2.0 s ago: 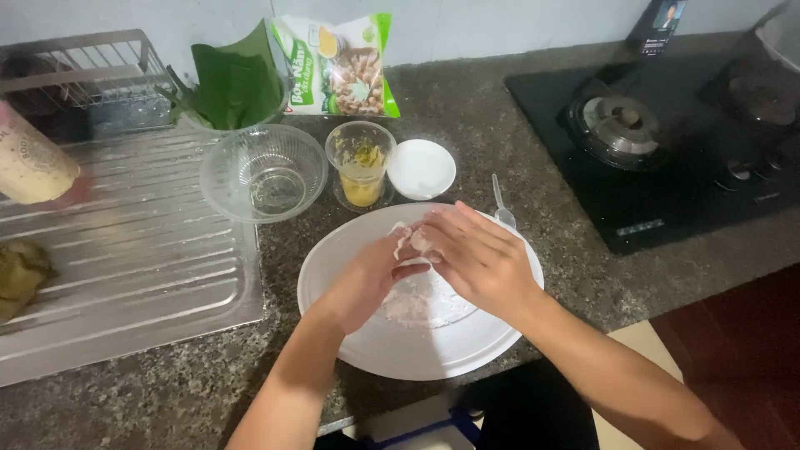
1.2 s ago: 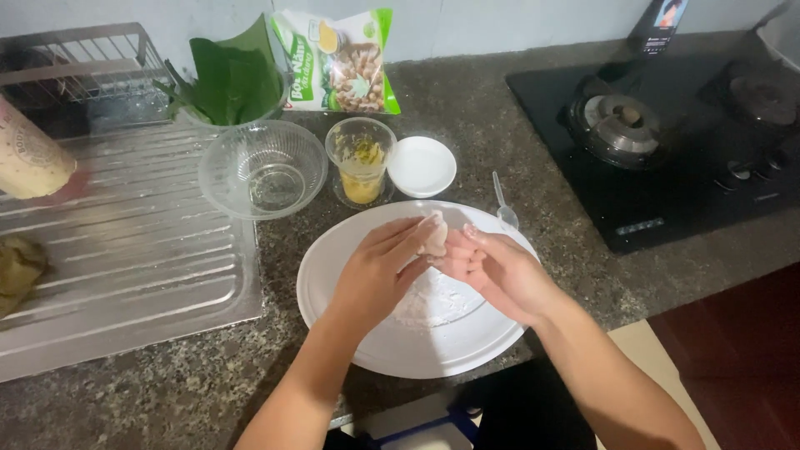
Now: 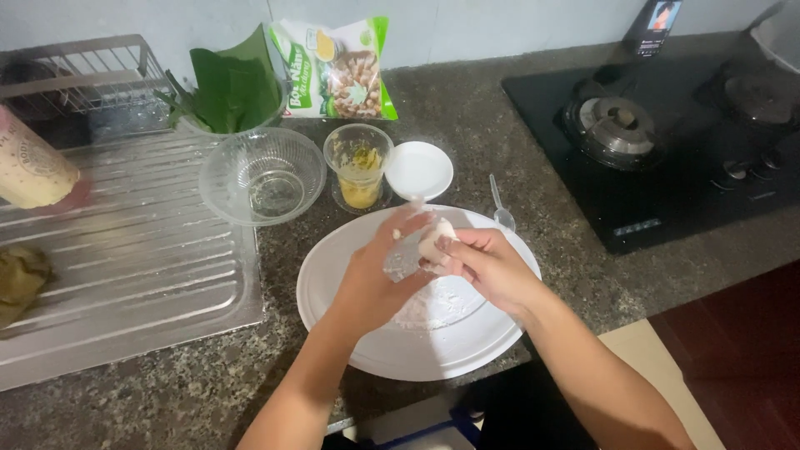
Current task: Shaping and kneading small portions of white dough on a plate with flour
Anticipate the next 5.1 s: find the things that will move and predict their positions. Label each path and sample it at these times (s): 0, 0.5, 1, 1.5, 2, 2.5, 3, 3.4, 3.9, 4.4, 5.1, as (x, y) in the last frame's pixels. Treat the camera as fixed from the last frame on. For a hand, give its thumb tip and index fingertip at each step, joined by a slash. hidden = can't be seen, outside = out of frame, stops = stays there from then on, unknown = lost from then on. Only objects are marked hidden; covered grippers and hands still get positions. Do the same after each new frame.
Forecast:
small lump of white dough: (436, 241) (430, 245) (445, 255) (440, 268) (428, 246) (454, 236) (416, 236) (433, 243) (438, 241) (420, 253) (422, 251)
left hand: (437, 271)/(419, 212) (422, 256)/(430, 239) (441, 275)/(446, 246) (438, 275)/(448, 263) (398, 240)/(429, 239) (405, 228)/(425, 222) (417, 247)/(420, 227) (423, 250)/(441, 236) (434, 272)/(431, 221) (414, 259)/(424, 238) (401, 228)/(410, 209)
right hand: (437, 240)/(422, 237) (436, 282)/(407, 255) (433, 267)/(442, 237) (439, 278)/(450, 243) (414, 271)/(416, 217) (443, 241)/(437, 224) (432, 259)/(409, 221) (429, 259)/(425, 233) (449, 236)/(434, 215) (423, 255)/(414, 228) (428, 243)/(413, 231)

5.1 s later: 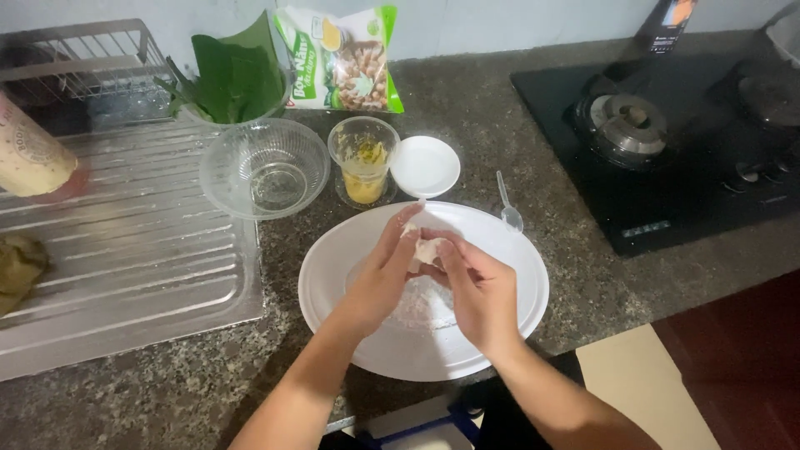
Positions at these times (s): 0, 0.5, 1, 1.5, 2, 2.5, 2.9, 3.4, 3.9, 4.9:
small lump of white dough: (429, 250) (437, 254) (448, 245) (442, 254) (479, 247) (456, 264) (454, 258) (461, 260) (456, 261) (436, 251)
left hand: (408, 226)/(417, 206) (432, 246)/(417, 198) (422, 238)/(425, 196) (429, 245)/(421, 211) (433, 251)/(422, 212) (420, 253)/(424, 260) (420, 258)/(421, 256) (427, 254)/(418, 244) (425, 257)/(422, 241) (417, 271)/(440, 257)
right hand: (435, 242)/(420, 229) (435, 268)/(434, 242) (457, 240)/(451, 225) (421, 280)/(428, 243) (467, 250)/(473, 226) (463, 265)/(444, 250) (464, 263)/(446, 245) (474, 245)/(450, 234) (447, 270)/(443, 254) (445, 256)/(437, 254)

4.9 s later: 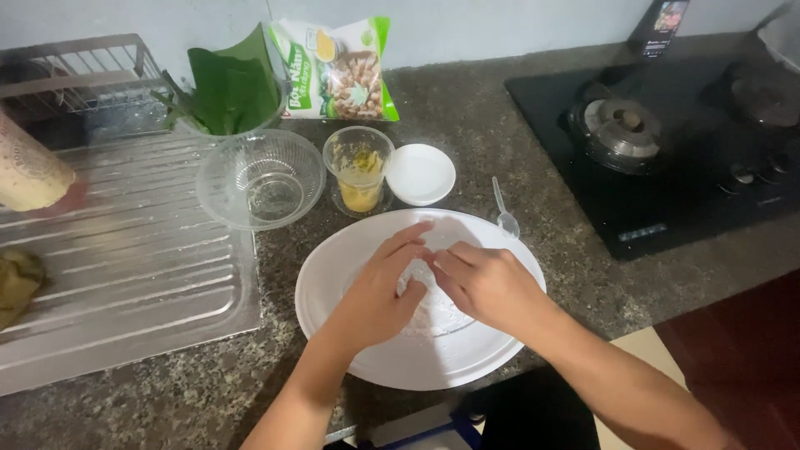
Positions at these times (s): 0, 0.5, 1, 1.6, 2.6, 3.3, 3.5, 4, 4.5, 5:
small lump of white dough: (432, 260) (437, 243) (426, 230) (424, 228) (405, 238) (395, 227) (412, 236) (435, 239) (453, 214) (407, 229)
left hand: (413, 280)/(436, 266) (404, 261)/(426, 237) (422, 251)/(421, 213) (411, 264)/(421, 214) (414, 243)/(425, 241) (400, 235)/(409, 225) (421, 245)/(431, 236) (430, 250)/(456, 237) (431, 250)/(431, 200) (413, 244)/(419, 218)
right hand: (441, 265)/(433, 262) (434, 246)/(434, 251) (460, 216)/(427, 216) (431, 232)/(415, 226) (451, 248)/(429, 216) (458, 226)/(452, 210) (450, 228)/(440, 211) (439, 258)/(425, 234) (441, 214)/(438, 201) (478, 200)/(425, 226)

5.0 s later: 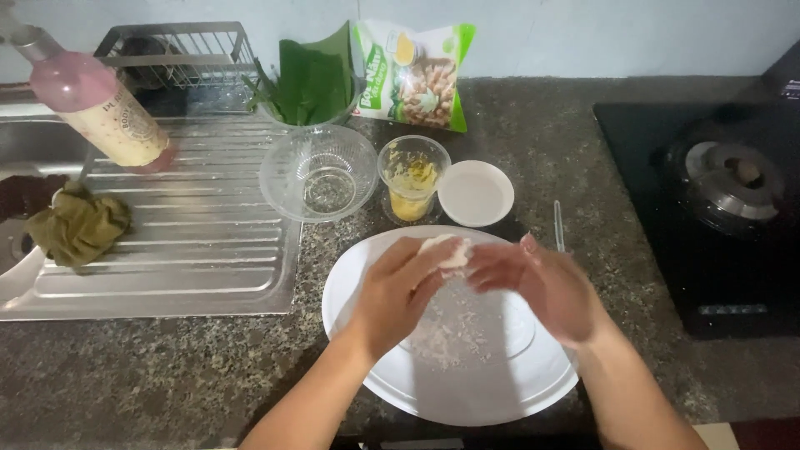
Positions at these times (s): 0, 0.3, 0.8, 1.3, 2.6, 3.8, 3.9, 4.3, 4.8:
small lump of white dough: (446, 252) (469, 277) (504, 253) (471, 265) (477, 268) (465, 276) (459, 271) (425, 268) (468, 276)
left hand: (450, 269)/(461, 244) (463, 284)/(474, 264) (465, 281)/(465, 220) (460, 279)/(473, 234) (483, 292)/(490, 237) (464, 258)/(492, 268) (453, 251)/(479, 267) (416, 245)/(431, 265) (433, 269)/(475, 237)
right hand: (529, 237)/(467, 252) (471, 295)/(460, 247) (507, 241)/(502, 222) (504, 267)/(470, 232) (496, 264)/(477, 238) (469, 291)/(471, 229) (470, 291)/(470, 227) (482, 280)/(476, 238) (466, 304)/(464, 262)

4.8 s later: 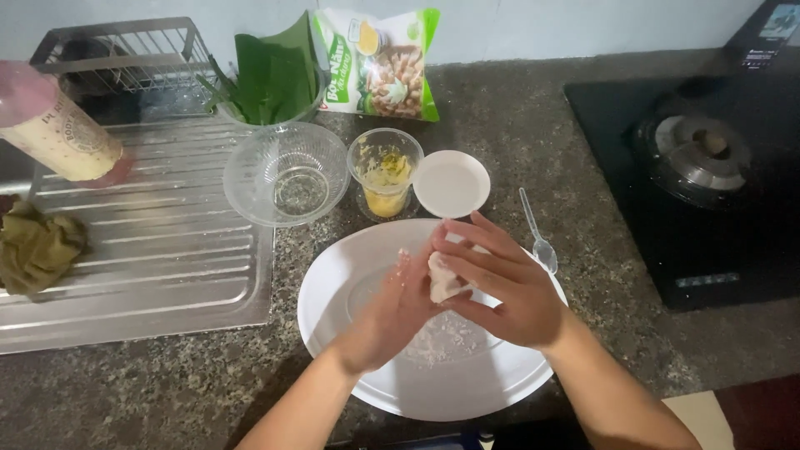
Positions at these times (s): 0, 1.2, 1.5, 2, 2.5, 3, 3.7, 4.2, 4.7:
small lump of white dough: (446, 275) (466, 279) (460, 288) (504, 222) (503, 225) (490, 238) (481, 238) (455, 253) (449, 262)
left hand: (409, 271)/(451, 233) (444, 276)/(432, 214) (453, 294)/(437, 218) (396, 270)/(413, 265) (403, 274)/(422, 286) (436, 266)/(448, 280) (433, 260)/(444, 269) (443, 267)/(452, 251) (432, 268)/(448, 254)
right hand: (447, 303)/(441, 261) (463, 286)/(447, 274) (455, 300)/(441, 273) (516, 239)/(495, 201) (534, 223)/(497, 195) (481, 259)/(488, 204) (490, 240)/(478, 211) (483, 236)/(445, 229) (463, 269)/(432, 247)

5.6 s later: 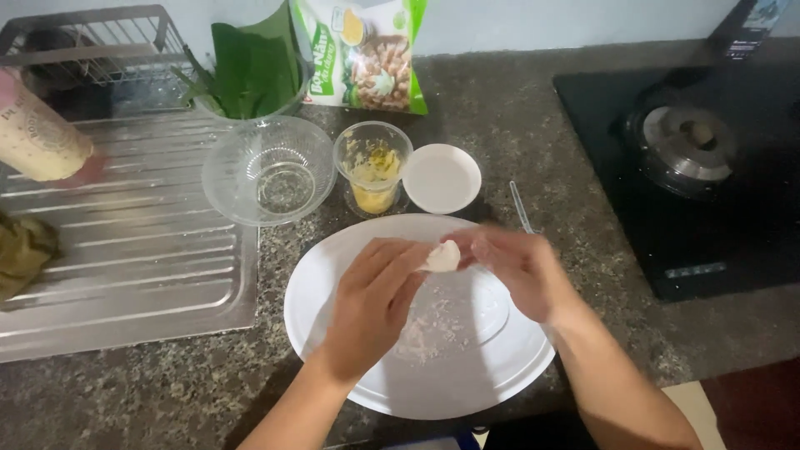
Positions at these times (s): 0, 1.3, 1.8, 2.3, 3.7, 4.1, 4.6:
small lump of white dough: (441, 256) (448, 271) (446, 261) (459, 249) (399, 244) (402, 257) (404, 275)
left hand: (427, 267)/(440, 247) (441, 265)/(471, 257) (448, 272)/(467, 270) (453, 300)/(452, 229) (402, 240)/(417, 233) (403, 240)/(424, 234) (402, 231)/(397, 289)
right hand: (464, 247)/(441, 247) (444, 289)/(438, 252) (461, 284)/(442, 253) (462, 259)/(451, 261) (514, 226)/(498, 257) (480, 269)/(481, 286) (440, 306)/(428, 266)

